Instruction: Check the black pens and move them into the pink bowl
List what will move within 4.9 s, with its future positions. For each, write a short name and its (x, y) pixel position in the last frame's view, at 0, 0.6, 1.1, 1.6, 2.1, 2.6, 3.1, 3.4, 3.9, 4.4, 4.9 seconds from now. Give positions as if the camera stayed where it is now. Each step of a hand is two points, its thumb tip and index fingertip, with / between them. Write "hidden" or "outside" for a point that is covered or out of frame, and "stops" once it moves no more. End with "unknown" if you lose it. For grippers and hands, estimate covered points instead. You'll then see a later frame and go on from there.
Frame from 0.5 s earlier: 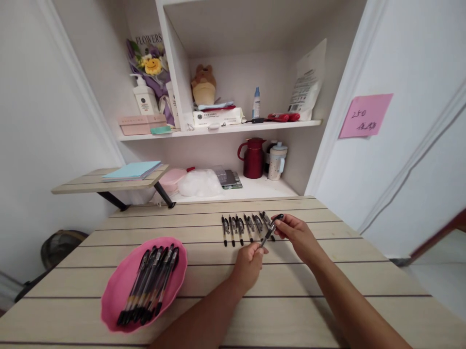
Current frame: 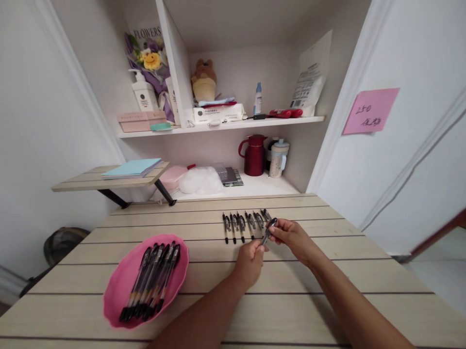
black pen: (264, 238) (263, 234) (214, 215) (150, 273) hidden hidden hidden hidden hidden hidden hidden
black pen: hidden hidden (269, 226) (268, 227) (264, 218) (241, 243) (248, 250) (251, 249) (262, 242) stops
pen cap: (272, 224) (269, 223) (223, 206) hidden hidden hidden hidden hidden hidden hidden hidden
left hand: (263, 249)/(268, 253) (260, 247)/(265, 245) (205, 230)/(211, 224) (145, 282)/(150, 276) (205, 262)/(209, 255) (240, 233)/(243, 240) (250, 241)/(254, 247) (253, 242)/(257, 248) (261, 249)/(266, 257) stops
right hand: (268, 228)/(272, 234) (278, 220)/(274, 226) (287, 229)/(288, 236) (270, 236)/(276, 240) (272, 230)/(274, 235) (264, 233)/(264, 236) (269, 219)/(271, 213) (276, 226)/(274, 223) (276, 220)/(275, 217) (270, 224)/(269, 219) (269, 225)/(270, 219)

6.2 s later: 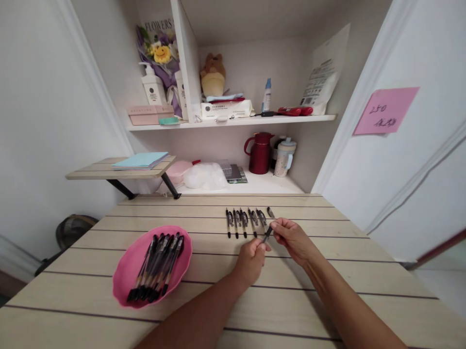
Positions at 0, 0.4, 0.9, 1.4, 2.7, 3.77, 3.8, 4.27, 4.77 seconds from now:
pen cap: (270, 212) (270, 212) (270, 212) (270, 212) (270, 212) (283, 211) (282, 211) (272, 223) (268, 226)
right hand: (273, 223)/(275, 229) (272, 223)/(270, 228) (272, 225)/(271, 227) (273, 225)/(272, 227) (277, 221)/(275, 223) (282, 213)/(279, 210) (281, 213)/(279, 210) (271, 226)/(274, 229) (267, 230)/(271, 232)

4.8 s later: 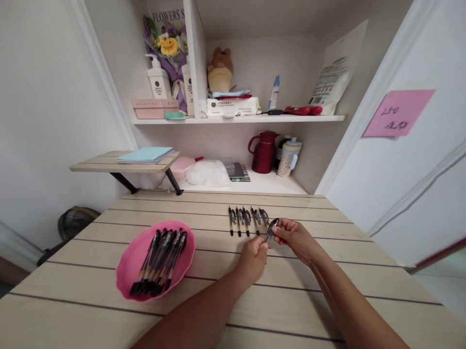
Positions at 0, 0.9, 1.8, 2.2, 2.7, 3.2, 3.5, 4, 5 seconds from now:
black pen: (267, 237) (219, 216) hidden hidden hidden hidden hidden hidden hidden
black pen: (263, 218) (263, 218) (264, 223) (261, 216) (238, 233) (247, 238) (261, 233) (267, 235) (266, 235)
pen cap: (273, 225) (227, 206) hidden hidden hidden hidden hidden hidden hidden
left hand: (267, 245)/(270, 251) (214, 226)/(217, 227) (212, 256)/(212, 260) (257, 238)/(258, 237) (243, 227)/(243, 231) (252, 234)/(253, 238) (260, 244)/(262, 247) stops

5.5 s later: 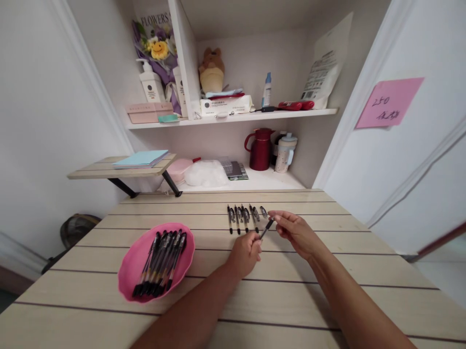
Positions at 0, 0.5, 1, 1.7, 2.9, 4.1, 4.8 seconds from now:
pen cap: (264, 211) (264, 211) (264, 211) (264, 211) (264, 211) (271, 210) (283, 215)
right hand: (273, 218)/(272, 219) (275, 219)/(275, 221) (275, 220)/(272, 219) (274, 221)/(273, 221) (273, 221)/(270, 220) (270, 211)/(273, 214) (284, 216)/(285, 215)

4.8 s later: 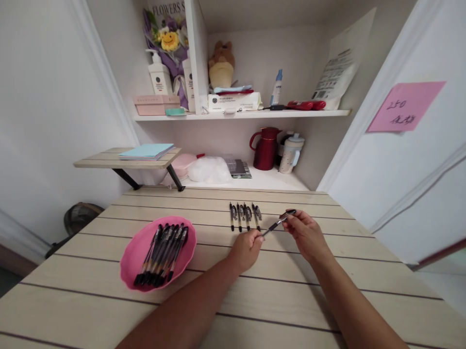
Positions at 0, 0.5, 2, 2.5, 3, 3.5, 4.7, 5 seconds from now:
black pen: (269, 230) (265, 232) (167, 233) (161, 245) hidden hidden hidden hidden
black pen: (256, 216) (256, 216) (256, 216) (256, 216) (255, 216) (239, 236) (260, 236) (260, 237)
pen cap: (288, 214) (277, 224) (172, 220) hidden hidden hidden hidden hidden
left hand: (262, 240)/(266, 244) (262, 240)/(266, 245) (166, 242)/(163, 247) (169, 250)/(165, 249) (252, 240)/(251, 238) (241, 228)/(244, 233) (256, 245)/(263, 249) (256, 245)/(263, 250)
right hand: (288, 216)/(289, 215) (275, 225)/(273, 221) (273, 231)/(271, 233) (267, 233)/(267, 237) (258, 224)/(260, 230) (260, 226)/(262, 227) (272, 222)/(271, 219) (270, 224)/(270, 222)

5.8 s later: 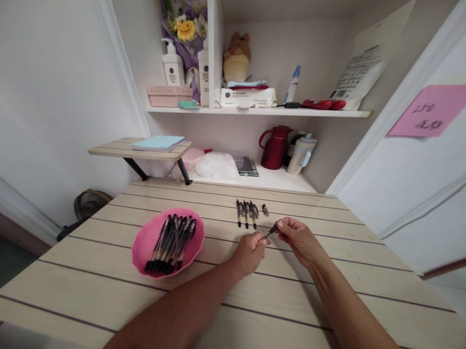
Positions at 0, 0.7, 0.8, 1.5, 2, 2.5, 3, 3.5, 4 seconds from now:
pen cap: (265, 209) (265, 209) (265, 209) (265, 209) (265, 209) (265, 209) (270, 208) (280, 207) (270, 218)
right hand: (279, 224)/(277, 225) (278, 223)/(275, 223) (278, 224)/(276, 224) (277, 226)/(278, 226) (277, 226)/(275, 224) (277, 214)/(277, 214) (267, 210)/(271, 211) (278, 209)/(277, 207) (268, 221)/(265, 219)

